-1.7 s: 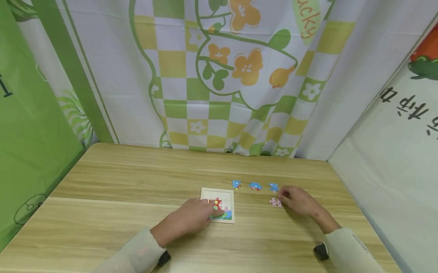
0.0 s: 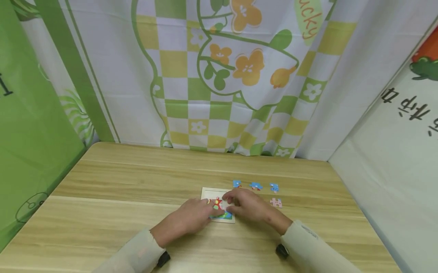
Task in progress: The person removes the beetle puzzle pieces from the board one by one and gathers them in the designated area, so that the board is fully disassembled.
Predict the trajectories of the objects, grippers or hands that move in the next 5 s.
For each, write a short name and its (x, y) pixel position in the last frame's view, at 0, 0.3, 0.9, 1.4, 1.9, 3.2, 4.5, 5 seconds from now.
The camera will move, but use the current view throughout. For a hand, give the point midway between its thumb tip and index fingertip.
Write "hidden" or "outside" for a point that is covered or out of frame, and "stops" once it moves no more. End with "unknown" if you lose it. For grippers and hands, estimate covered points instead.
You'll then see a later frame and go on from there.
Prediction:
red spotted puzzle piece: (217, 204) (217, 204) (217, 204) (215, 205) (215, 204) (217, 203) (251, 201) (257, 199)
right hand: (228, 203) (227, 203) (227, 203) (228, 202) (227, 202) (225, 198) (257, 195) (263, 194)

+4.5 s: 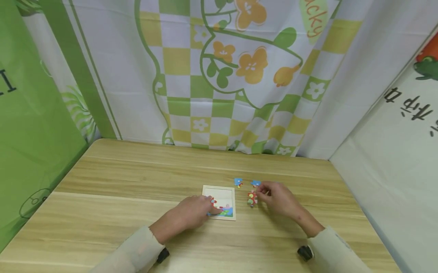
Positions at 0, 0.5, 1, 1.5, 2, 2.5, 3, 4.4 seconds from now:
red spotted puzzle piece: (253, 199) (258, 197) stops
right hand: (258, 193) (265, 192) (267, 193) (265, 192) (265, 192) (265, 191) (266, 190) (221, 199)

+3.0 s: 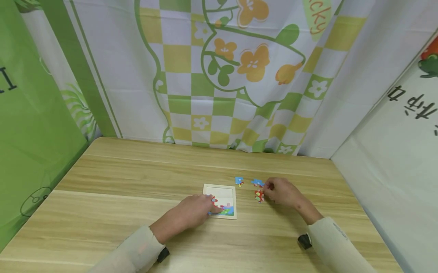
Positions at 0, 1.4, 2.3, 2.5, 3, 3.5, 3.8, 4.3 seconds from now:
right hand: (267, 190) (222, 198) (221, 198) (222, 199) (222, 197) (218, 195) stops

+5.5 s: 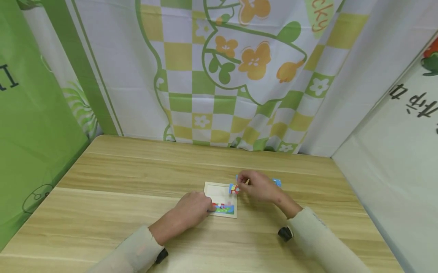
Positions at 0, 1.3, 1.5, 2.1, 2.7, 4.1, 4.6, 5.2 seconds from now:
blue, yellow and red puzzle piece: (235, 189) (242, 194) (242, 194) (242, 193) (242, 194) hidden hidden hidden
right hand: (241, 185) (249, 189) (248, 189) (248, 189) (248, 187) (234, 205) stops

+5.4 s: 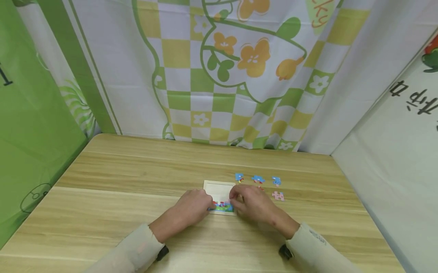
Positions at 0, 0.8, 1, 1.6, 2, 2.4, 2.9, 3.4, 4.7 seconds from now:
blue-green corner puzzle piece with pink tab: (230, 207) (233, 204) (241, 202) (271, 207) (282, 212) stops
right hand: (234, 200) (239, 197) (246, 195) (275, 200) (287, 203) (286, 203) (284, 204) (283, 204) (226, 204)

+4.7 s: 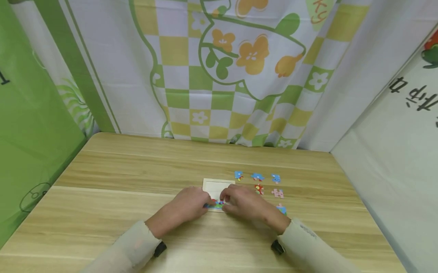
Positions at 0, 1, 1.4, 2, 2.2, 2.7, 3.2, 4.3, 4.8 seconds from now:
green edge puzzle piece: (219, 206) (218, 206) (218, 206) (218, 206) (218, 206) (223, 202) (239, 204) (260, 208) (259, 209)
left hand: (214, 205) (207, 207) stops
right hand: (225, 202) (224, 204) (225, 204) (226, 199) (226, 199) (231, 196) (247, 196) (265, 201) (265, 202)

